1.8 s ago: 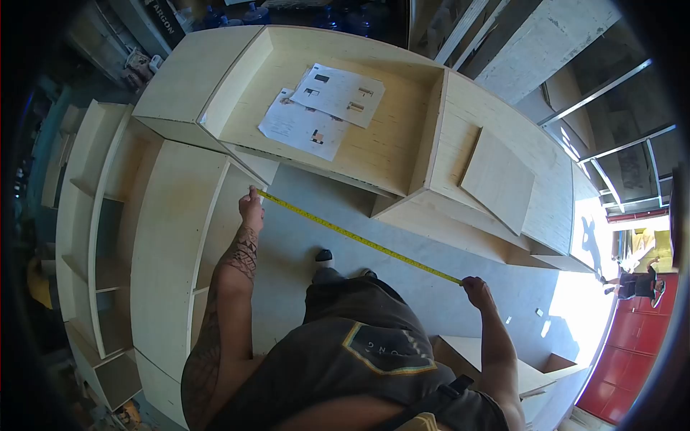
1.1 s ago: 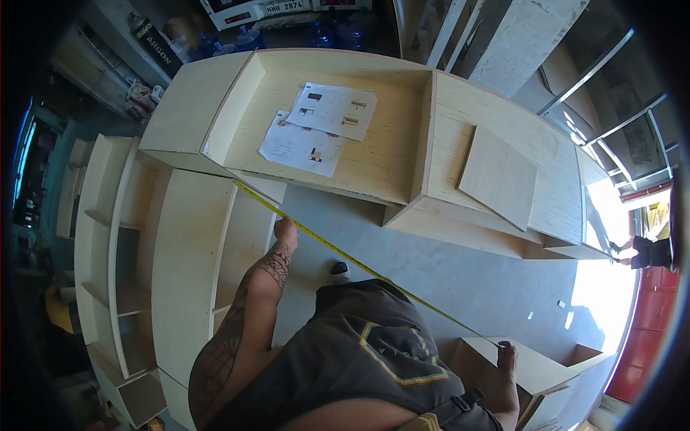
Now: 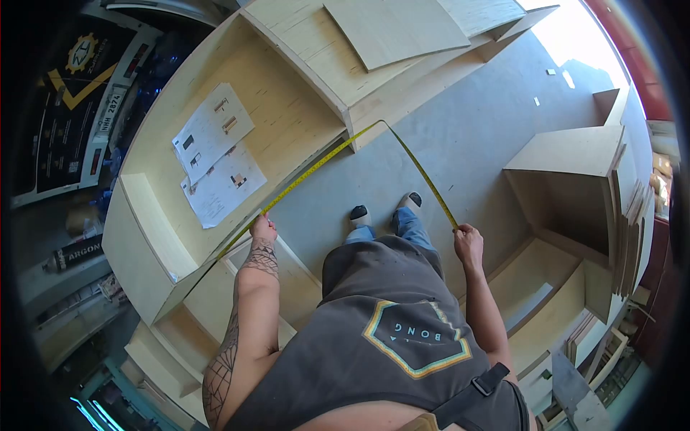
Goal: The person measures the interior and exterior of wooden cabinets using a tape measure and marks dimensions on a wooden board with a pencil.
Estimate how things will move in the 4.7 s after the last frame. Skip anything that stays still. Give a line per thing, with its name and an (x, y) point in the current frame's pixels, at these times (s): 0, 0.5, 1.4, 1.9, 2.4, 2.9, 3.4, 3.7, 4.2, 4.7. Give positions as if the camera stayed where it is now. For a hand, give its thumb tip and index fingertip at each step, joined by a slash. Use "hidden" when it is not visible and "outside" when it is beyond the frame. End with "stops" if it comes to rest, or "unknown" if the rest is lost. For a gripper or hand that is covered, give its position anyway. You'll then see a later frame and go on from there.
yellow tape measure: (354, 138) (334, 147) (357, 130) (357, 130) (356, 128) (355, 128) (356, 129) (348, 135) stops
left hand: (259, 213)/(262, 213) (259, 206)/(258, 207) (257, 209)/(259, 206) (258, 210)/(260, 206) (258, 210)/(260, 204) (261, 210)/(260, 203) (259, 210)/(259, 203) (255, 206)/(255, 200) stops
right hand: (459, 229)/(457, 230) (452, 238)/(450, 238) (436, 241)/(434, 240) (432, 244)/(430, 243) (424, 248)/(423, 248) (419, 252)/(416, 251) (427, 248)/(425, 247) (432, 245)/(431, 244) (434, 245)/(434, 245) (437, 245)/(437, 244)

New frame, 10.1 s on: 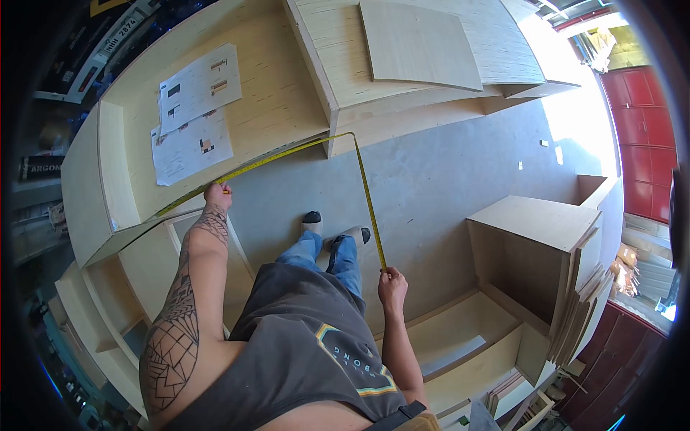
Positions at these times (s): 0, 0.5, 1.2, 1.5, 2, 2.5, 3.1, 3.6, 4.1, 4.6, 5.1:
right hand: (386, 271)/(386, 269) (394, 271)/(393, 269) (393, 271)/(391, 269) (391, 270)/(390, 269) (392, 267)/(390, 266) (393, 265)/(392, 264) (392, 264)/(391, 263) (395, 263)/(394, 262) (400, 262)/(399, 261) (407, 260)/(406, 259) (407, 260)/(405, 259)

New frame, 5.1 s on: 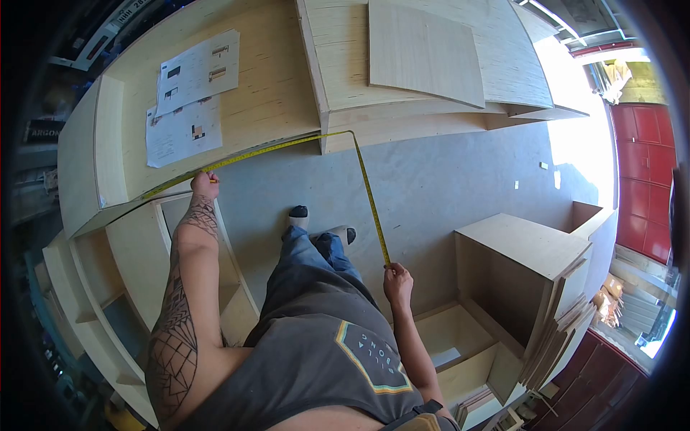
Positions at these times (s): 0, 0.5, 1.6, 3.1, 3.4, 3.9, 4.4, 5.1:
yellow tape measure: (319, 136) (320, 137) (323, 136) (320, 140) (318, 139) (305, 143) (327, 170) (379, 220)
left hand: (205, 171)/(205, 167) (205, 170)/(205, 167) (206, 166)/(206, 164) (204, 164)/(208, 163) (205, 165)/(208, 163) (208, 171)/(208, 167) (217, 188)/(218, 186) (219, 213)/(223, 210)
right hand: (390, 267)/(389, 266) (390, 267)/(388, 266) (387, 270)/(385, 268) (397, 273)/(399, 273) (391, 275)/(392, 276) (403, 287)/(404, 287) (461, 279)/(461, 277) (510, 268)/(510, 265)

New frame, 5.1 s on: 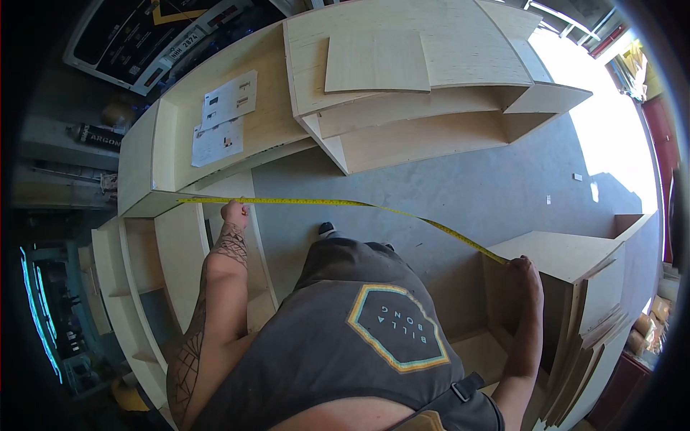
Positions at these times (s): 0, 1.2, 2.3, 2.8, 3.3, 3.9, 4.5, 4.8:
yellow tape measure: (350, 204) (333, 110) (429, 31) (438, 16) (453, 26) (438, 17) (433, 19) (432, 19)
short yellow pencil: hidden (238, 108) (330, 34) (330, 29) (338, 30) stops
left hand: (235, 200)/(239, 198) (227, 87)/(230, 87) (332, 26)/(335, 27) (342, 29)/(344, 29) stops
right hand: (508, 265)/(510, 263) (473, 168)/(476, 166) (461, 112)/(457, 125) (442, 90)/(434, 101) (439, 84)/(429, 93) stops

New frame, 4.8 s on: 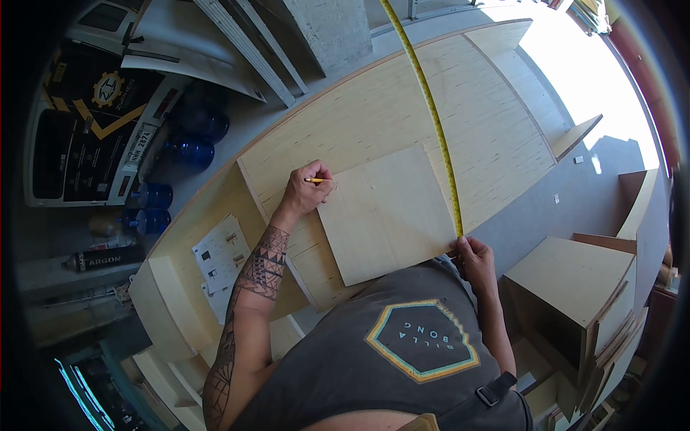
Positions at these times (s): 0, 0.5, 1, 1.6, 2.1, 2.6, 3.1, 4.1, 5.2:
yellow tape measure: (437, 119) (439, 121) (441, 122) (440, 120) (441, 121) (442, 122) (443, 122) (410, 109) (297, 273)
short yellow pencil: (317, 180) (315, 179) (319, 181) (321, 181) (321, 179) (321, 179) (324, 180) (283, 251) hidden
left hand: (330, 180)/(327, 182) (330, 178)/(327, 180) (331, 181)/(327, 183) (334, 182)/(331, 184) (336, 180)/(332, 182) (335, 179)/(332, 181) (337, 182)/(334, 184) (290, 233)/(289, 230) (230, 301)/(231, 297)
right hand: (462, 238)/(452, 247) (461, 237)/(452, 248) (461, 237)/(452, 248) (463, 237)/(453, 248) (462, 237)/(452, 247) (462, 237)/(452, 248) (462, 237)/(452, 247) (458, 261)/(454, 271) (362, 344)/(368, 348)

